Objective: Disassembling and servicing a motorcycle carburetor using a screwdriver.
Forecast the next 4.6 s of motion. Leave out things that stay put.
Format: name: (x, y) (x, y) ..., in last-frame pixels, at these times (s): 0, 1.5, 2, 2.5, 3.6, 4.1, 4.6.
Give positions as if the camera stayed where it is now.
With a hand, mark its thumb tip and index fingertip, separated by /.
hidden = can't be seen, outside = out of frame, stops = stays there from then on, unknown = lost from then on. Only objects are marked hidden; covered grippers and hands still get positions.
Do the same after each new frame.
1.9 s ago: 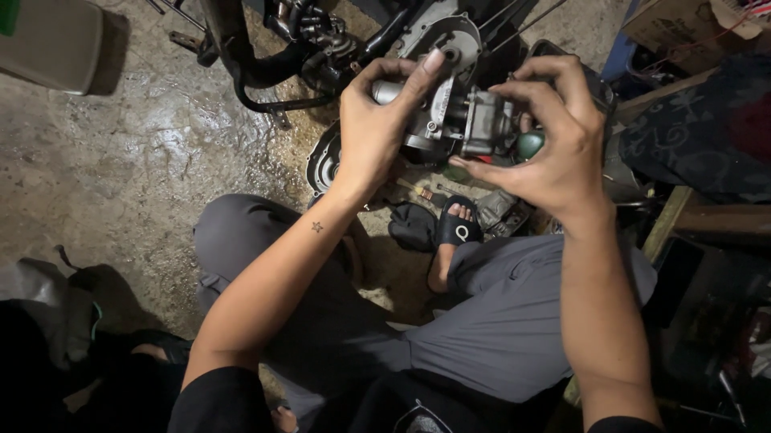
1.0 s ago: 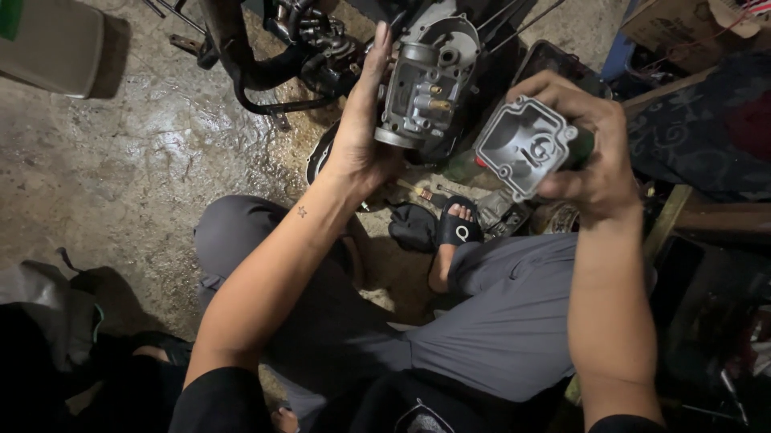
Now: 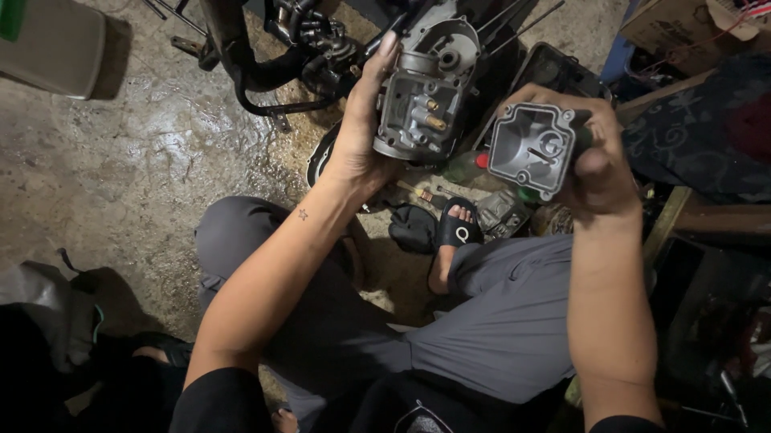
silver carburetor float bowl: (531, 149) (494, 133) (480, 131) (472, 125) (483, 124) (494, 125) (521, 138)
green-handled screwdriver: (581, 140) (539, 134) (524, 135) (517, 133) (527, 148) (533, 148) (487, 179)
left hand: (385, 53)/(430, 40) (425, 67)/(418, 78) (436, 76)/(418, 77) (427, 67)/(409, 72) (384, 68)/(382, 68) (404, 85)/(382, 73) (390, 73)/(379, 65)
right hand: (593, 172)/(504, 121) (494, 151)/(488, 126) (467, 149)/(482, 126) (461, 136)/(477, 124) (462, 146)/(493, 120) (485, 151)/(494, 126) (570, 168)/(498, 91)

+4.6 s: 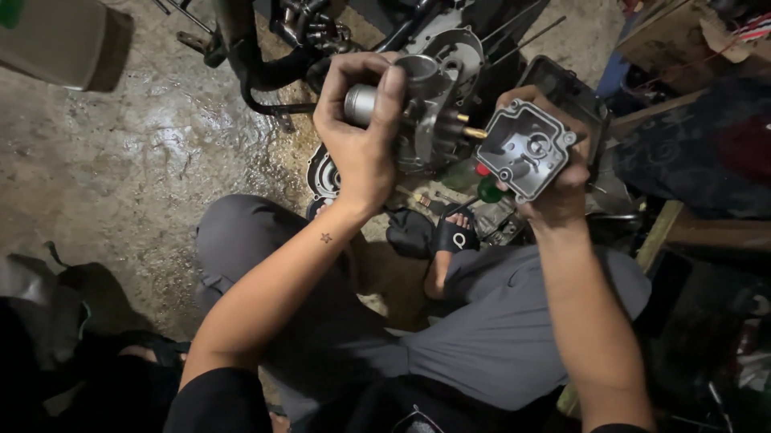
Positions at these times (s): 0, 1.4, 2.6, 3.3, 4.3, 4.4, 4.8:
silver carburetor body: (420, 113) (434, 119) stops
silver carburetor float bowl: (526, 149) (496, 125) (504, 119) stops
green-handled screwdriver: (492, 189) (540, 150) (545, 146) (549, 150) (542, 147) (542, 150) (489, 177)
left hand: (399, 81)/(388, 73) (435, 95)/(405, 76) (424, 91)/(394, 76) (437, 99)/(400, 75) (431, 94)/(397, 75) (431, 95)/(395, 74) (421, 90)/(390, 73)
right hand: (576, 181)/(504, 102) (478, 152)/(506, 118) (504, 153)/(505, 108) (496, 151)/(515, 103) (500, 155)/(501, 105) (513, 160)/(506, 103) (530, 164)/(516, 100)

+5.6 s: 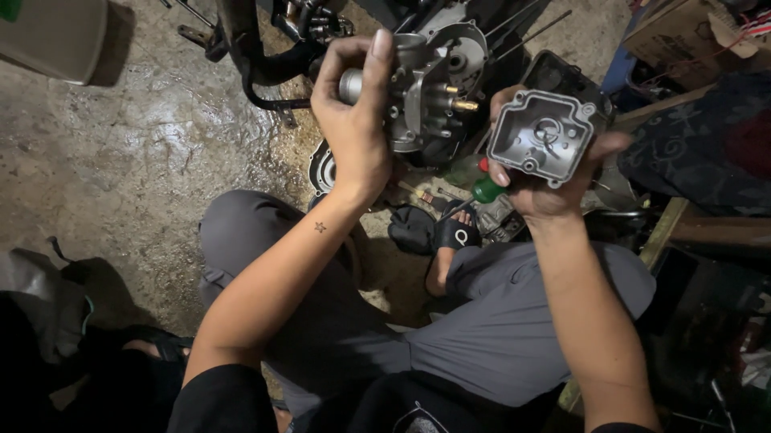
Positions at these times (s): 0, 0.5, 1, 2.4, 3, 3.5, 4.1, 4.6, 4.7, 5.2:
silver carburetor body: (414, 94) (430, 99) (438, 110) (441, 136) (436, 141) (436, 145) (448, 112) (450, 102) (450, 104) (456, 116)
silver carburetor float bowl: (542, 136) (585, 127) (567, 109) (504, 141) (487, 141) (484, 144) (498, 113) (500, 103) (501, 105) (509, 114)
green-handled screwdriver: (488, 189) (512, 186) (623, 145) (562, 183) (544, 179) (540, 183) (561, 165) (586, 161) (587, 157) (578, 155)
left hand: (384, 52)/(389, 54) (405, 52)/(434, 60) (427, 63)/(453, 66) (446, 88)/(456, 104) (449, 93)/(459, 111) (449, 94)/(434, 104) (452, 110)/(448, 81) (451, 111)/(448, 66) (451, 109)/(449, 70) (459, 115)/(463, 85)
right hand: (627, 142)/(520, 90) (664, 157)/(568, 81) (536, 163)/(590, 75) (501, 165)/(518, 112) (493, 167)/(503, 108) (484, 168)/(496, 111) (499, 124)/(539, 74) (495, 165)/(546, 78) (491, 168)/(550, 68) (488, 164)/(531, 85)

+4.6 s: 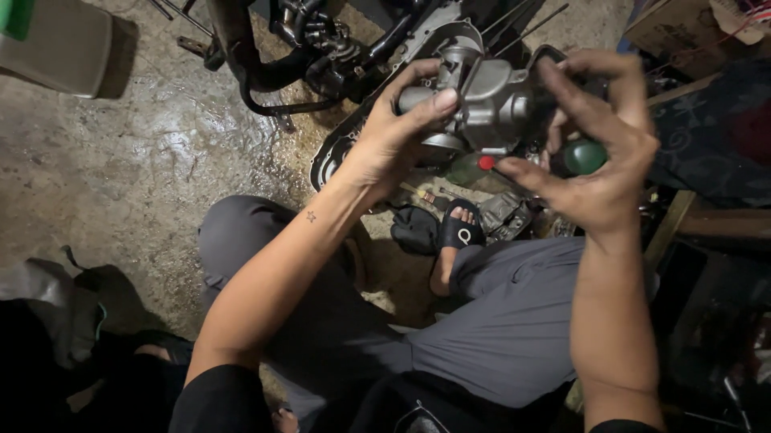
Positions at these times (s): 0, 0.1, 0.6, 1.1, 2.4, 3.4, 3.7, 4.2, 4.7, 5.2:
silver carburetor body: (448, 101) (448, 103) (454, 114) (452, 109) (441, 76) (413, 44) (428, 74) (426, 82) (411, 78) (421, 102)
silver carburetor float bowl: (498, 101) (499, 103) (507, 112) (497, 111) (455, 128) (420, 76) (425, 56) (416, 62) (408, 63) (455, 108)
green-handled screwdriver: (583, 156) (584, 152) (575, 151) (563, 146) (519, 173) (555, 156) (550, 157) (546, 153) (544, 150) (591, 159)
small metal screw: hidden hidden hidden hidden hidden (519, 84) (520, 86) (516, 82) (486, 100) (520, 116)
left hand: (448, 110)/(446, 65) (448, 107)/(447, 70) (456, 113)/(461, 84) (453, 118)/(458, 78) (477, 164)/(460, 31) (433, 107)/(419, 36) (405, 69)/(449, 43) (381, 56)/(423, 34) (414, 73)/(423, 45) (485, 138)/(422, 72)
right hand: (493, 162)/(541, 74) (489, 165)/(545, 65) (487, 162)/(527, 82) (489, 158)/(517, 81) (468, 131)/(499, 91) (523, 99)/(527, 91) (516, 101)/(518, 87) (518, 101)/(517, 83) (490, 122)/(495, 105) (532, 128)/(545, 118)

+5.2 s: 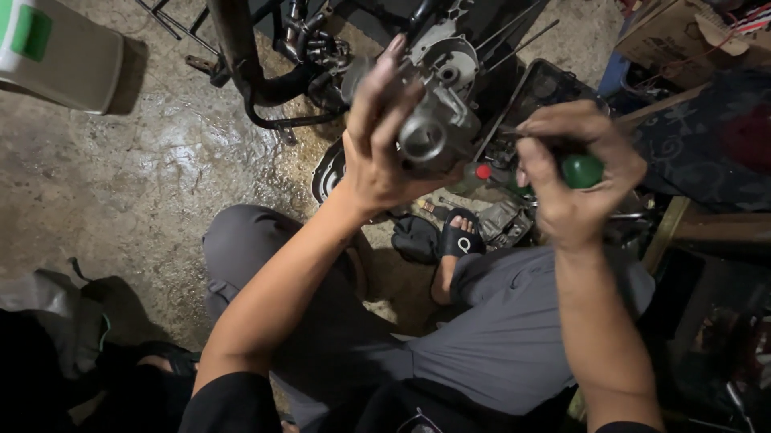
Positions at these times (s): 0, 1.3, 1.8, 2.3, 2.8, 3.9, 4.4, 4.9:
silver carburetor body: (416, 118) (433, 119) (433, 120) (436, 120) (441, 122) stops
silver carburetor float bowl: (448, 123) (458, 157) stops
green-handled screwdriver: (578, 171) (542, 186) (539, 183) (534, 176) (529, 172) (529, 170) (530, 165) (531, 159)
small metal screw: (510, 130) (490, 133) (489, 132) (487, 128) hidden hidden hidden hidden
left hand: (478, 151)/(415, 90) (490, 173)/(431, 80) (487, 172)/(431, 80) (490, 174)/(436, 83) (493, 171)/(436, 80) stops
right hand: (522, 141)/(533, 131) (489, 143)/(506, 133) (490, 140)/(506, 130) (485, 134)/(499, 124) (485, 138)/(498, 126) (486, 135)/(499, 117) (492, 128)/(497, 121) (495, 125)/(498, 123)

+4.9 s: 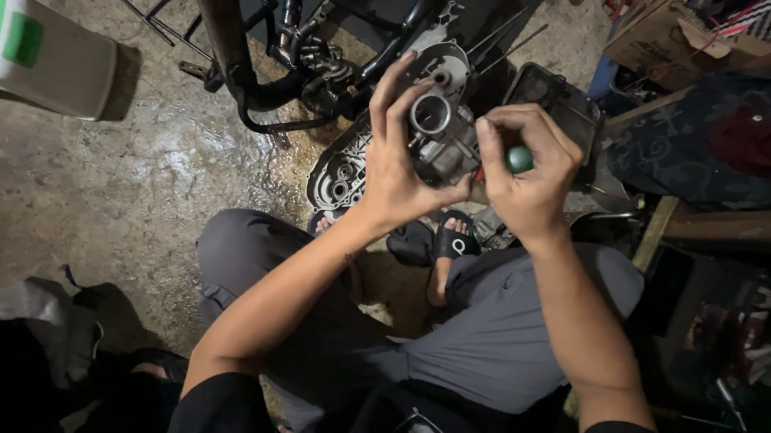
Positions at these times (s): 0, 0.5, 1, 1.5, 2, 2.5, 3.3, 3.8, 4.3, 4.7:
left hand: (485, 173)/(428, 79) (476, 162)/(428, 74) (478, 166)/(427, 75) (475, 163)/(427, 72) (479, 165)/(427, 72) (475, 166)/(427, 75) stops

